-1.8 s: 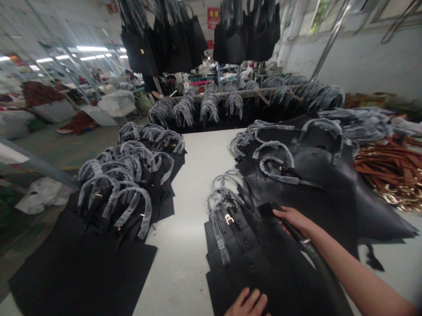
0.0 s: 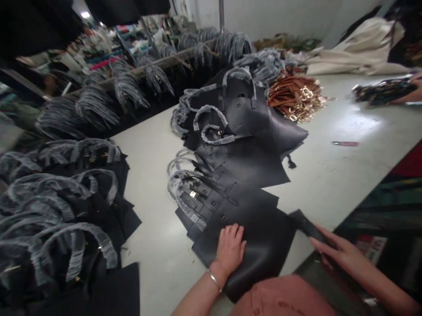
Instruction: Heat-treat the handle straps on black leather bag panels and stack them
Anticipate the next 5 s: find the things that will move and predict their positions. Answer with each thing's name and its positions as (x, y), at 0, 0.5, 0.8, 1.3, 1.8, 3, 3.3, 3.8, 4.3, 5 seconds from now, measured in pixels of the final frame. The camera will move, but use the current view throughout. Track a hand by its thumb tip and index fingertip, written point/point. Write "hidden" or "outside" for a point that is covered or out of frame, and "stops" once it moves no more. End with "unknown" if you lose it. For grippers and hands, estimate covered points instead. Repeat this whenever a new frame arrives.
black hot-air nozzle with hose: (314, 233) (285, 230) (269, 228) (237, 230) (242, 221) (244, 212) (276, 218) (379, 244) outside (287, 200)
black leather bag panel with handle: (247, 237) (237, 240) (237, 241) (240, 242) (236, 247) (240, 243) (246, 237) hidden hidden (285, 230)
left hand: (243, 242)/(244, 228) (194, 199)/(200, 194) (193, 201)/(195, 202) (209, 225)/(212, 227) (220, 234)/(217, 228) (222, 231)/(217, 217) (227, 201)/(220, 193) unknown

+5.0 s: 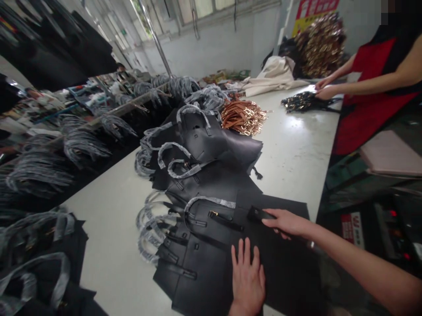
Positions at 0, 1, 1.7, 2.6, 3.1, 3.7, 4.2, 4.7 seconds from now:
black hot-air nozzle with hose: (265, 218) (258, 235) (272, 263) (245, 237) (248, 239) (251, 241) (230, 257) (205, 284)
black leather bag panel with handle: (274, 255) (270, 252) (270, 252) (270, 252) (253, 262) outside outside outside
left hand: (263, 266)/(259, 246) (261, 265)/(258, 248) (253, 286)/(250, 271) (246, 281)/(238, 264) (236, 262)/(226, 249) outside (210, 302)/(202, 283) (239, 298)/(227, 279)
right hand: (260, 219)/(258, 211) (258, 239)/(253, 226) (274, 272)/(264, 251) (244, 244)/(242, 228) unknown

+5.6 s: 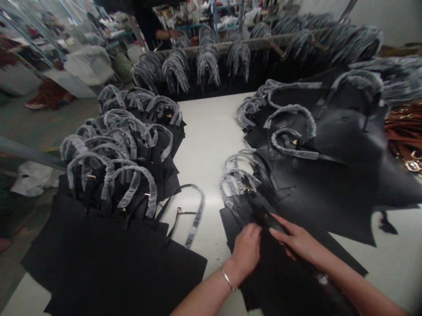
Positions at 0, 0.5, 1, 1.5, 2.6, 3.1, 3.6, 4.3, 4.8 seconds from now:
black hot-air nozzle with hose: (274, 225) (289, 246) (312, 261) (292, 262) (294, 252) (292, 261) (296, 249) (408, 297) hidden
black leather bag panel with handle: (280, 268) (279, 254) (296, 273) (295, 280) (288, 275) (289, 275) (291, 272) (312, 262) (317, 244)
left hand: (260, 239)/(266, 230) (249, 198)/(249, 199) (261, 228)/(254, 233) (264, 239)/(264, 240) (267, 258)/(258, 238) (269, 258)/(265, 240) (259, 253)/(256, 232) (291, 203)/(284, 215) (277, 221)/(271, 239)
right hand: (271, 228)/(269, 215) (291, 258)/(284, 233) (316, 276)/(304, 245) (299, 274)/(282, 244) (294, 264)/(283, 238) (296, 269)/(282, 245) (298, 263)/(288, 239) (382, 302)/(373, 272) unknown

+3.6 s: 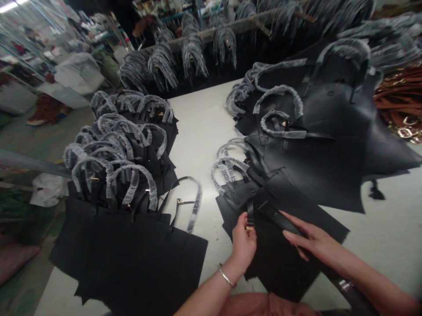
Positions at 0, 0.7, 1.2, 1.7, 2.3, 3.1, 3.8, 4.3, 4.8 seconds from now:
black hot-air nozzle with hose: (284, 222) (384, 251) hidden hidden (277, 200) (268, 219) (254, 212) (255, 232) (256, 205)
black leather bag panel with handle: (282, 243) (299, 232) (301, 215) (274, 239) (271, 243) stops
left hand: (252, 230)/(249, 212) (277, 181)/(273, 194) (262, 198)/(258, 215) (229, 203)/(221, 193) (277, 238)/(275, 218) (275, 241)/(277, 232) (274, 242)/(278, 237) (278, 253)/(279, 249) unknown
right hand: (284, 232)/(278, 215) (359, 257)/(357, 235) unknown

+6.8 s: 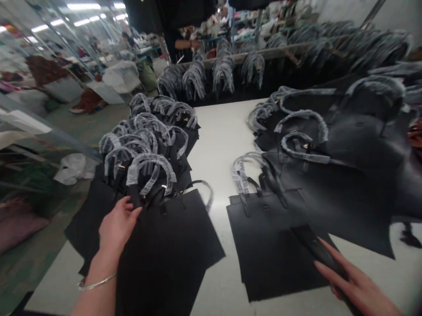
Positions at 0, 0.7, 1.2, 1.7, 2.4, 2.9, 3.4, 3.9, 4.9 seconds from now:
black hot-air nozzle with hose: (318, 248) (276, 242) (247, 237) (253, 227) (254, 228) (253, 225) (244, 219) (241, 215) (320, 239)
black leather bag panel with handle: (162, 259) (154, 233) stops
left hand: (141, 205)/(132, 198) (279, 277)/(275, 249) (281, 282)/(278, 263) (288, 285)/(284, 262) (240, 217)/(238, 217) (236, 205)/(235, 209) (244, 239)/(248, 232) (245, 240)/(248, 233) (294, 272)/(293, 252)
right hand: (316, 258)/(317, 240) (279, 250)/(275, 234) (249, 244)/(248, 228) (251, 233)/(253, 219) (253, 234)/(253, 222) (253, 231)/(253, 218) (241, 220)/(245, 211) (239, 218)/(242, 209) (317, 240)/(313, 229)

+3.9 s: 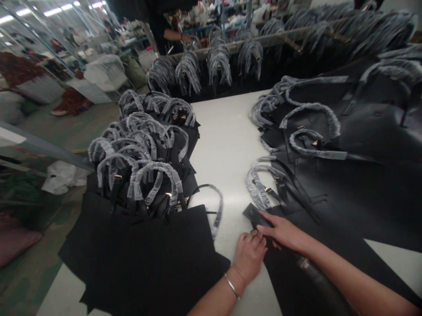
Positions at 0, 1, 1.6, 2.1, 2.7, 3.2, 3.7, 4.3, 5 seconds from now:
black hot-air nozzle with hose: (260, 222) (353, 245) (351, 232) (270, 232) (271, 230) (262, 222) (364, 243) outside (346, 270)
black leather bag panel with handle: (310, 272) (310, 272) (310, 272) (310, 272) (310, 272) (310, 272) (310, 272) (323, 283) (360, 307)
left hand: (266, 248)/(268, 239) (326, 282)/(321, 259) (326, 284)/(321, 260) (320, 284)/(318, 274) (323, 283)/(325, 270) (320, 284)/(327, 275) (304, 293)/(312, 274) (274, 198)/(277, 199) (286, 235)/(286, 243)
right hand: (260, 227)/(259, 214) (353, 248)/(341, 233) (347, 234)/(334, 217) (269, 237)/(265, 223) (269, 233)/(265, 220) (259, 226)/(257, 213) (370, 255)/(354, 231) outside (361, 292)/(336, 255)

